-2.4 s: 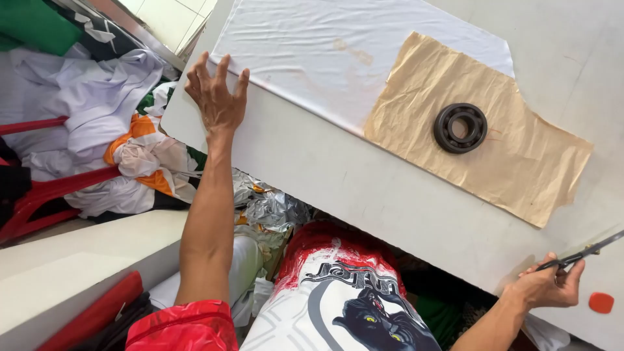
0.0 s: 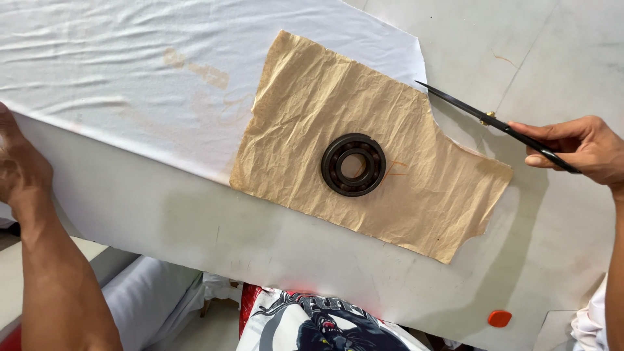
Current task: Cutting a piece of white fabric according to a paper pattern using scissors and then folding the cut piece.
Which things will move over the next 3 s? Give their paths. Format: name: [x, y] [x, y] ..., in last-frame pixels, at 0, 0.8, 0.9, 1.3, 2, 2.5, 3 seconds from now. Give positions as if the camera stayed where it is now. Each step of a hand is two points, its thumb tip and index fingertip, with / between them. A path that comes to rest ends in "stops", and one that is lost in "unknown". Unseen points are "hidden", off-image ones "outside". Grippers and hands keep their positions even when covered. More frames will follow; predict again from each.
black tailor's scissors: [492, 121] [487, 114] [487, 113] [482, 114] [476, 107] [474, 104] [472, 102]
left hand: outside outside/[11, 107] outside/[11, 104] outside/[3, 107] outside/[10, 106] outside/[12, 105] [2, 110]/[22, 107]
right hand: [530, 164]/[515, 126] [525, 158]/[510, 120] [527, 158]/[510, 119] [518, 157]/[505, 118] [512, 151]/[500, 112] [511, 147]/[497, 107] [510, 147]/[495, 108]

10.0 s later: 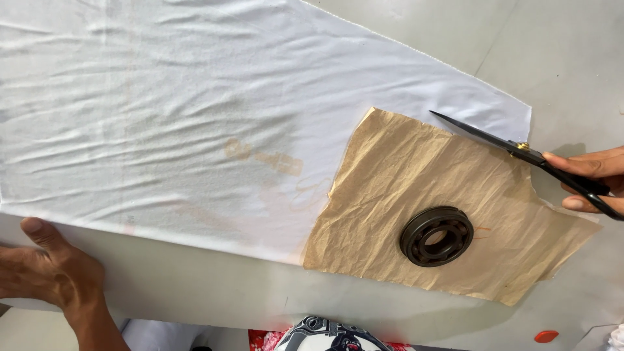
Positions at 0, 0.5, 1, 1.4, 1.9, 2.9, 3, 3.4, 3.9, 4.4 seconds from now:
black tailor's scissors: [523, 152] [512, 145] [509, 137] [505, 133] [496, 128] [484, 114] [484, 112] [477, 114] [464, 109] [459, 103]
right hand: [565, 205]/[546, 152] [553, 201]/[533, 145] [552, 192]/[531, 134] [552, 189]/[525, 132] [540, 184]/[517, 126] [533, 171]/[505, 111] [531, 169]/[504, 110] [524, 171]/[497, 112] [509, 167]/[482, 106] [508, 163]/[477, 101]

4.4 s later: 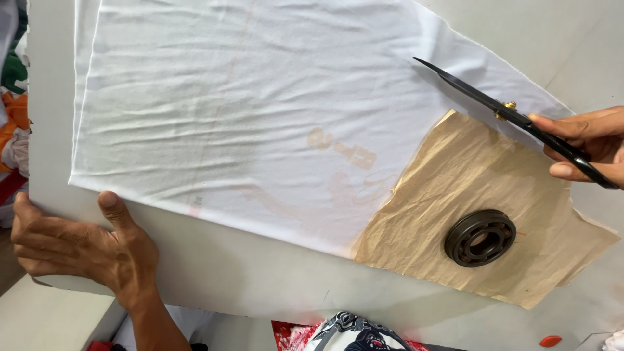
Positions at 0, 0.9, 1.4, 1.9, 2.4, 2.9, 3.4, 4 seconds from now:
black tailor's scissors: [510, 114] [506, 103] [502, 104] [492, 95] [479, 86] [467, 79] [460, 71] [442, 55]
left hand: [106, 195]/[25, 193] [103, 194]/[20, 191] [104, 191]/[20, 190] [105, 192]/[20, 191] [104, 191]/[18, 189] [98, 192]/[14, 189] stops
right hand: [552, 173]/[530, 114] [558, 165]/[531, 104] [550, 167]/[524, 103] [537, 160]/[516, 97] [524, 150]/[499, 85] [515, 143]/[489, 76] [504, 137]/[483, 72] [489, 125]/[467, 56]

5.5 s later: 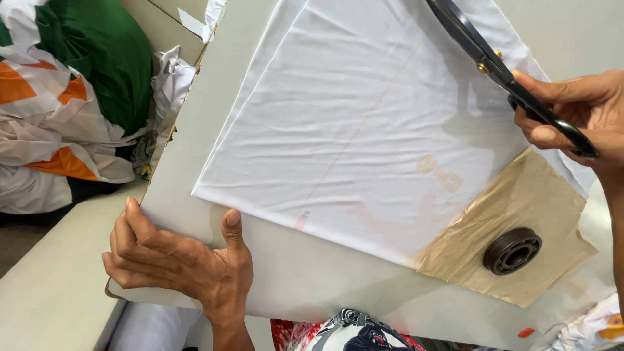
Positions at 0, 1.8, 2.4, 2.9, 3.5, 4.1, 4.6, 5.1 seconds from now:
black tailor's scissors: [495, 68] outside [587, 84] [558, 236] [417, 319] [324, 314] [250, 307] [253, 298]
left hand: [232, 214]/[133, 202] [238, 227]/[136, 207] [252, 175]/[168, 134] [244, 218]/[162, 176] [180, 193]/[155, 168] [170, 182]/[146, 114] [298, 164]/[340, 88] [273, 202]/[316, 75]
right hand: [530, 136]/[515, 70] [620, 70]/outside [603, 158]/[594, 135] [514, 283]/[563, 259] outside/[437, 324] outside/[330, 324] outside/[256, 318] outside/[252, 303]

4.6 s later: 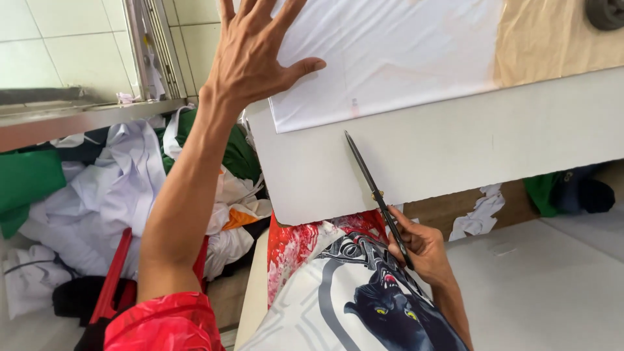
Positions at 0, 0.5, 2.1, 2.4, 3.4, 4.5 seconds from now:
black tailor's scissors: [380, 200] [365, 175] [365, 143] [363, 124] [361, 94] [353, 54]
left hand: [325, 63]/outside [330, 100]/outside unknown
right hand: [387, 247]/[392, 207] [378, 221]/[370, 184] [372, 193]/[373, 161] [370, 172]/[369, 141] [368, 144]/[367, 113] [361, 104]/[361, 81]

